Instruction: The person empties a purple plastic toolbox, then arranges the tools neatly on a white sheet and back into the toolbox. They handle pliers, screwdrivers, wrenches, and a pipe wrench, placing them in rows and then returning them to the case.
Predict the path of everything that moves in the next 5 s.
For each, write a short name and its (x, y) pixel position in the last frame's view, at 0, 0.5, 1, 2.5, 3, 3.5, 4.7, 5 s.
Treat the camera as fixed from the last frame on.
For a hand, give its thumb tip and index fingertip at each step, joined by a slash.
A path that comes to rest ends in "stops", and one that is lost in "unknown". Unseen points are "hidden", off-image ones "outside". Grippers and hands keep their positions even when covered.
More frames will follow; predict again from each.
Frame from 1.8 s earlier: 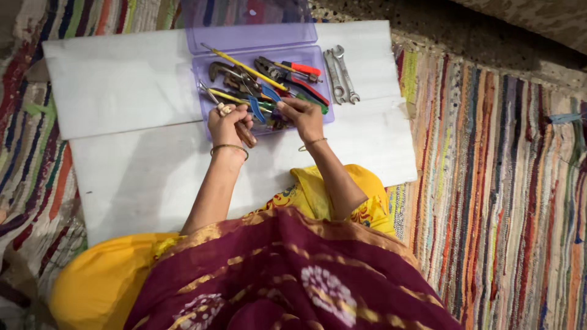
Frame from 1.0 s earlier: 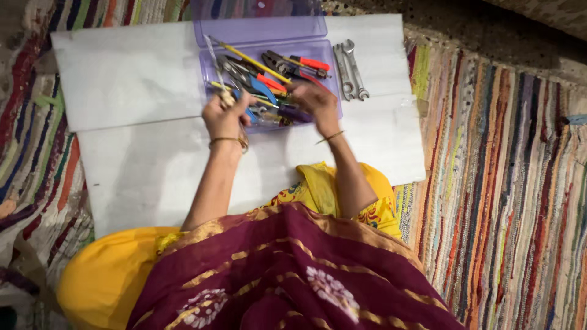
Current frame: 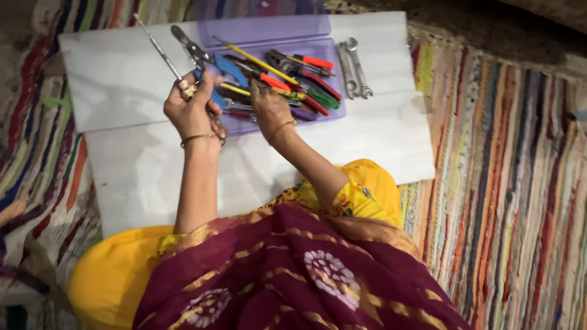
screwdriver with brown and cream handle: (184, 86) (199, 84) (205, 85) (226, 137) (215, 133) (215, 136) (217, 131) (214, 130)
blue-handled wire stripper pliers: (203, 60) (221, 63) (227, 65) (251, 109) (236, 111) (235, 113) (238, 107) (235, 107)
small silver open-ended wrench: (244, 106) (371, 62) (373, 71) (371, 81) stops
left hand: (207, 73)/(204, 74) (221, 71)/(218, 71) (227, 75)/(223, 75) (249, 134)/(246, 134) (235, 129)/(232, 129) (235, 132)/(231, 133) (236, 127)/(234, 127) (232, 126)/(231, 126)
right hand: (260, 103)/(256, 88) (369, 80)/(371, 78) (380, 86)/(382, 84) (298, 120)/(293, 112) (295, 134)/(290, 122) (293, 136)/(289, 122) (294, 136)/(290, 121) (295, 138)/(291, 117)

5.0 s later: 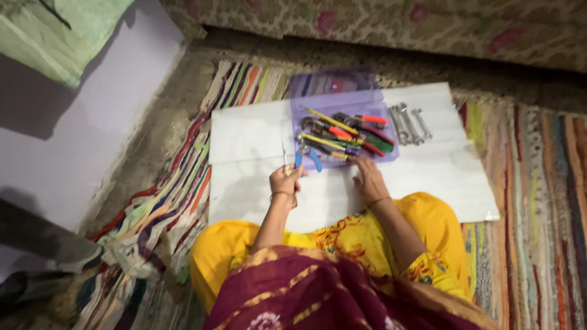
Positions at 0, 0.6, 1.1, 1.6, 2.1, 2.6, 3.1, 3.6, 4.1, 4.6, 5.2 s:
screwdriver with brown and cream handle: (287, 170) (285, 169) (283, 169) (283, 169) (296, 171) (306, 176) stops
blue-handled wire stripper pliers: (305, 152) (303, 153) (301, 152) (302, 152) (317, 152) (332, 159) (332, 156) (334, 154) (333, 154) (334, 155) (335, 159)
left hand: (301, 167)/(300, 167) (300, 167)/(299, 167) (299, 168)/(296, 168) (299, 165)/(297, 166) (311, 168)/(309, 168) (322, 177)/(322, 175) (323, 175)/(320, 175) (322, 174)/(319, 171) (322, 173)/(318, 171) (325, 176)/(321, 172) (320, 174)/(314, 168)
right hand: (355, 179)/(351, 160) (352, 180)/(350, 160) (352, 180)/(351, 160) (352, 179)/(349, 159) (343, 172)/(340, 162) (343, 178)/(338, 175) (343, 177)/(338, 174) (345, 176)/(341, 172) (343, 176)/(340, 172) (346, 179)/(342, 174) (347, 179)/(343, 174)

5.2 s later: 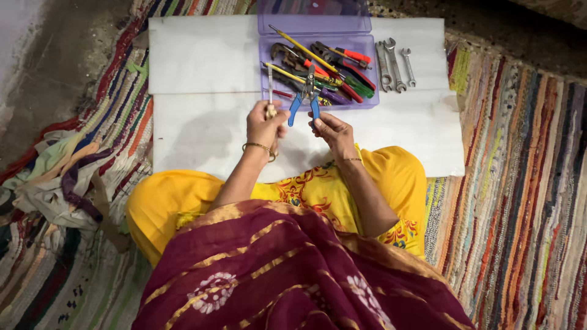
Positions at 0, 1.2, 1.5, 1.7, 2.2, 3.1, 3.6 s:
screwdriver with brown and cream handle: (271, 110) (273, 108) (272, 109) (271, 107) (198, 81) (218, 83) (220, 81)
blue-handled wire stripper pliers: (307, 96) (306, 96) (303, 94) (302, 93) (239, 70) (231, 76) (231, 76)
left hand: (287, 113)/(280, 105) (292, 117)/(288, 116) (290, 120)/(287, 114) (288, 120)/(284, 112) (217, 95)/(203, 76) (230, 97)/(220, 84) (230, 91)/(223, 81)
right hand: (317, 121)/(312, 115) (316, 123)/(310, 117) (316, 122)/(311, 116) (315, 121)/(310, 115) (253, 92)/(254, 88) (336, 90)/(332, 83) (345, 89)/(353, 78)

